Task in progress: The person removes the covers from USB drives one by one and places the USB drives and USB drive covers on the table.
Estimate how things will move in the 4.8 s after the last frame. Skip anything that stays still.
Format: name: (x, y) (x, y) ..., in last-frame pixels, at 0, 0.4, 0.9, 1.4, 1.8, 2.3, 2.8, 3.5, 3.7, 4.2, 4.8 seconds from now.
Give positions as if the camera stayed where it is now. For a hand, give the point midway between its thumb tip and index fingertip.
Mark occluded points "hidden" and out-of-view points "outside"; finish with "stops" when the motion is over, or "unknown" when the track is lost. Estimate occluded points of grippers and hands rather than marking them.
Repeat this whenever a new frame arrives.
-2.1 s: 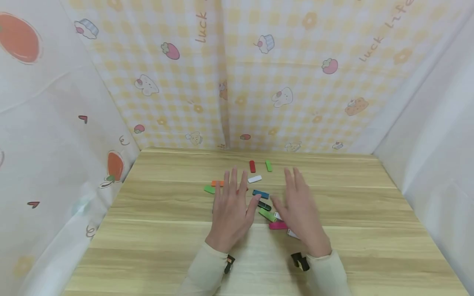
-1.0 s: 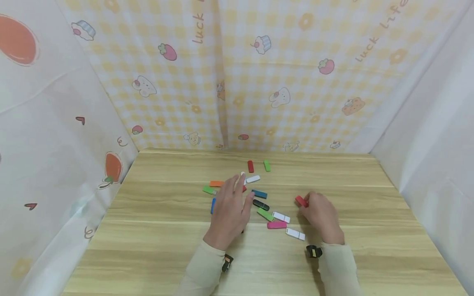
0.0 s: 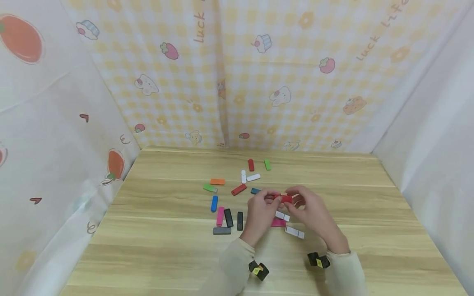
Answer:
red USB drive: (280, 198) (278, 200) (277, 200) (265, 192) (255, 185) (294, 197) (308, 206) (307, 208) stops
red USB cap: (289, 199) (286, 200) (285, 200) (327, 197) (317, 196) (318, 200) (317, 210) stops
right hand: (284, 200) (283, 201) (283, 202) (323, 196) (316, 194) (316, 200) (317, 210) (318, 213) (318, 212) (307, 212) (296, 236)

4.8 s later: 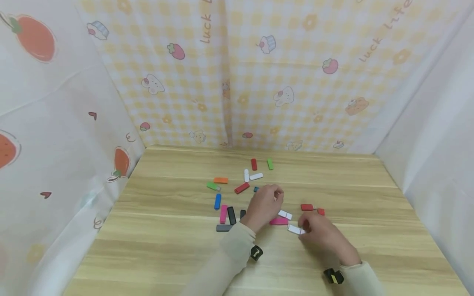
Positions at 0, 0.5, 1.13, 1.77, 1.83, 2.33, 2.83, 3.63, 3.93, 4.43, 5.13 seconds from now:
white USB drive: (294, 229) (297, 217) (290, 209) (289, 208) (288, 208) (289, 206) (236, 166) (267, 196) (295, 215) (312, 231) (312, 231)
white USB cap: (303, 232) (306, 220) (301, 212) (299, 211) (299, 211) (300, 210) (316, 199) (317, 213) (322, 219) (328, 230) (323, 233)
left hand: (282, 195) (288, 203) (295, 213) (293, 211) (293, 211) (292, 210) (241, 170) (272, 197) (298, 219) (315, 237) (313, 235)
right hand: (298, 234) (300, 224) (296, 214) (294, 215) (294, 215) (296, 215) (315, 204) (314, 216) (319, 222) (325, 233) (323, 236)

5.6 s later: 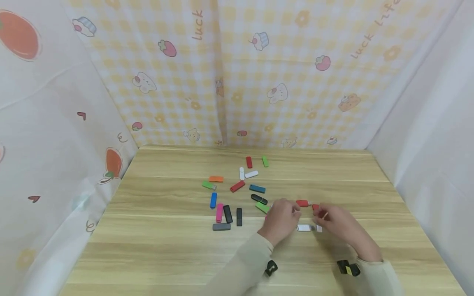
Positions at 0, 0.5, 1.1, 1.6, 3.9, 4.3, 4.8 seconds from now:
white USB drive: (277, 210) (277, 210) (275, 209) (278, 206) (199, 162) (236, 176) (263, 182)
white USB cap: (285, 213) (285, 213) hidden hidden (318, 187) (293, 190) (297, 192)
left hand: (298, 214) (274, 194) (265, 192) (263, 191) (202, 164) (238, 177) (267, 182)
right hand: (312, 221) (288, 211) (276, 212) (279, 213) (316, 190) (289, 193) (293, 194)

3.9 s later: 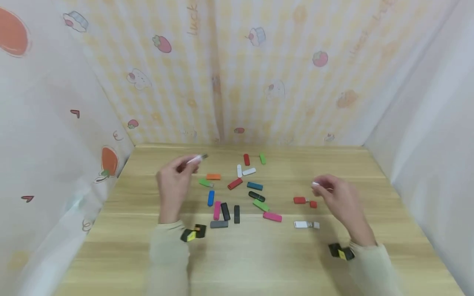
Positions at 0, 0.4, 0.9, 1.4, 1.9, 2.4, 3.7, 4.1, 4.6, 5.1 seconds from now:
white USB drive: (196, 160) (233, 174) (260, 179) (283, 187) (285, 194) (288, 194) (282, 193) stops
white USB cap: (315, 184) (290, 188) (294, 189) (300, 188) stops
pink USB drive: (270, 216) (270, 216) (270, 216) (270, 216) (270, 216) hidden (270, 216) (271, 217) (271, 210) (265, 205)
pink USB cap: (279, 219) (279, 219) (279, 219) (279, 219) (279, 219) (279, 219) hidden hidden hidden (272, 206)
left hand: (198, 162) (235, 174) (264, 179) (285, 188) (286, 197) (284, 194) (250, 191) (247, 191) (246, 189) (264, 204)
right hand: (313, 187) (286, 190) (291, 191) (296, 190) (296, 193) (297, 190) (273, 221) (275, 222) (274, 217) (267, 210)

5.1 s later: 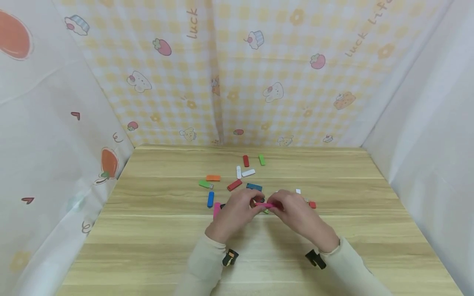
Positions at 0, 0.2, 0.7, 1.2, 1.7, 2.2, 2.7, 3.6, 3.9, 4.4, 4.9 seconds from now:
pink USB drive: (264, 206) (262, 203) (262, 211) (249, 205) (237, 198) (265, 219) (268, 228) stops
pink USB cap: (272, 206) (271, 203) (271, 211) (315, 196) (295, 200) (285, 219) (282, 228) stops
right hand: (266, 210) (266, 208) (265, 215) (311, 199) (291, 206) (283, 223) (279, 231) (271, 220) (262, 215) stops

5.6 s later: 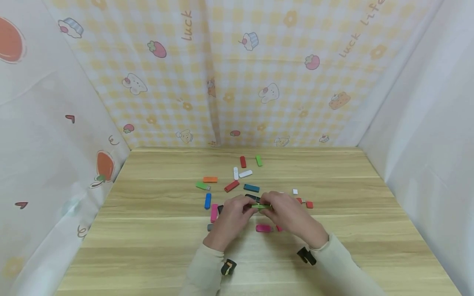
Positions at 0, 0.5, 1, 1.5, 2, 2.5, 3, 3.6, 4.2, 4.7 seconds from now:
green USB drive: (263, 206) (262, 214) (312, 195) (291, 204) (284, 212) stops
green USB cap: (255, 206) (255, 214) (249, 207) (244, 202) (268, 211) (270, 216) stops
right hand: (259, 212) (261, 220) (306, 203) (292, 208) (284, 214) (281, 215) (280, 213) (269, 206) (256, 204) (255, 205)

